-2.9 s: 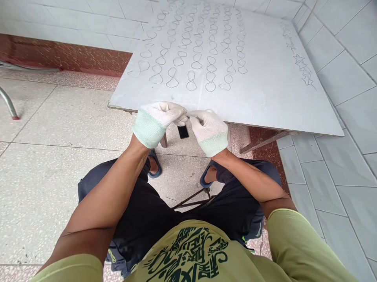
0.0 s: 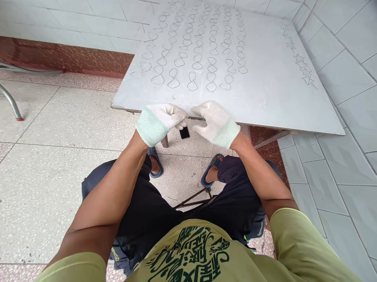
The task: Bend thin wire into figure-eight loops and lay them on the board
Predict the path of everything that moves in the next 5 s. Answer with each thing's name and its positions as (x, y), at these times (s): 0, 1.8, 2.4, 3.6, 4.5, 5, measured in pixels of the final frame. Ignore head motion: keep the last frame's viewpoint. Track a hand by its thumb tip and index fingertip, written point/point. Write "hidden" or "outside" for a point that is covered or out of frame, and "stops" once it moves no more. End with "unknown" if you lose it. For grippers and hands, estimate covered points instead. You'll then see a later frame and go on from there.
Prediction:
thin metal wire: (191, 118) (206, 111) (198, 112) (198, 114) (197, 107) (198, 110)
right hand: (191, 123)/(188, 119) (217, 96)/(210, 101) (203, 117)/(200, 121) (201, 114)/(199, 121) (193, 104)/(186, 118) (197, 111)/(187, 111)

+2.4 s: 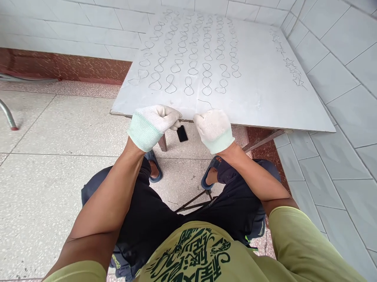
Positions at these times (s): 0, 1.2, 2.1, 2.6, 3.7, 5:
left hand: (181, 115)/(178, 123) (187, 124)/(184, 125) (190, 114)/(189, 119) (191, 115)/(190, 119) (190, 116)/(187, 119) (188, 119)/(186, 122)
right hand: (199, 120)/(197, 125) (197, 117)/(196, 124) (190, 108)/(183, 122) (194, 115)/(184, 115) (191, 124)/(183, 125) (188, 124)/(183, 134)

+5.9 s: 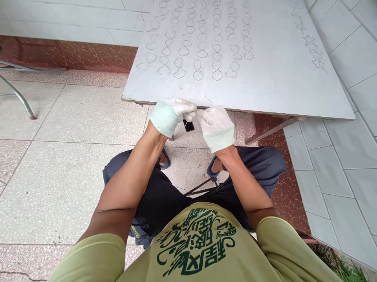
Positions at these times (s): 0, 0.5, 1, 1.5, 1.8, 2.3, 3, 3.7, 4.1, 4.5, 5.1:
thin metal wire: (200, 110) (197, 108) (194, 102) (196, 107) (196, 106) (201, 104) (200, 105) (207, 103) (209, 107) (201, 107) (200, 115)
left hand: (199, 106)/(193, 113) (198, 107)/(191, 114) (196, 102)/(184, 111) (200, 110)/(187, 115) (197, 101)/(189, 112) (195, 97)/(192, 111) (197, 106)/(196, 110) (198, 110)/(196, 114) (193, 102)/(192, 107) (200, 106)/(195, 112) (197, 116)/(190, 121)
right hand: (194, 113)/(194, 124) (192, 113)/(195, 125) (195, 113)/(192, 114) (195, 117)/(193, 121) (199, 116)/(194, 120) (203, 106)/(198, 116) (195, 112)/(193, 118) (211, 91)/(206, 103) (237, 89)/(227, 100) (200, 118)/(198, 124) (208, 120)/(205, 122)

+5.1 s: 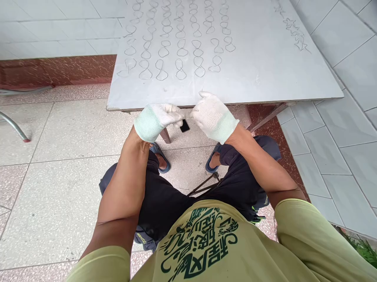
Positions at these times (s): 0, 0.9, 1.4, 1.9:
left hand: (185, 116)/(179, 122) (182, 118)/(179, 121) (188, 113)/(185, 119) (192, 114)/(194, 119)
right hand: (197, 118)/(195, 121) (193, 114)/(195, 120) (185, 110)/(185, 117) (183, 116)/(181, 121)

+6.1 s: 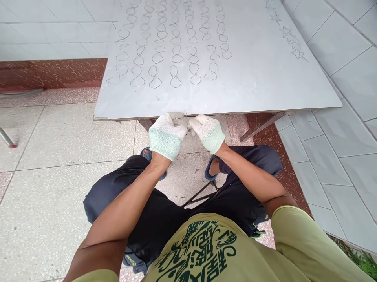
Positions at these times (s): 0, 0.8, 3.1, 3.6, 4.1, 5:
thin metal wire: (187, 122) (194, 123) (188, 138) (189, 133) (192, 131) (190, 135)
left hand: (186, 125)/(188, 116) (193, 117)/(189, 124) unknown
right hand: (187, 119)/(190, 129) (193, 119)/(198, 129) (194, 143)/(191, 147) (192, 136)/(193, 139) (196, 132)/(194, 136) (193, 135)/(197, 141)

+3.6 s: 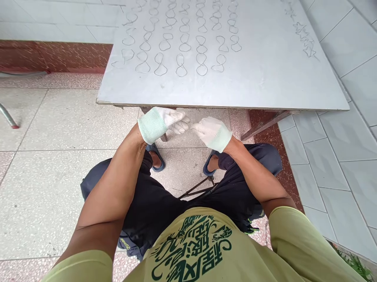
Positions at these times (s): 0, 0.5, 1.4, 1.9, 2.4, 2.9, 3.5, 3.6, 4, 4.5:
thin metal wire: (190, 125) (193, 123) (192, 127) (192, 130) (191, 131) (194, 126) (193, 124) (194, 122) (195, 124) (196, 119)
left hand: (189, 115)/(187, 123) (193, 122)/(187, 122) (192, 125)/(184, 129) (191, 131)/(184, 135) (188, 136)/(187, 137) (196, 130)/(190, 131) (196, 126)/(189, 125) (196, 126)/(189, 125) (193, 125)/(189, 125) (192, 118)/(191, 122)
right hand: (193, 129)/(194, 132) (198, 125)/(195, 129) (194, 128)/(198, 134) (193, 130)/(200, 137) (193, 133)/(195, 137) unknown

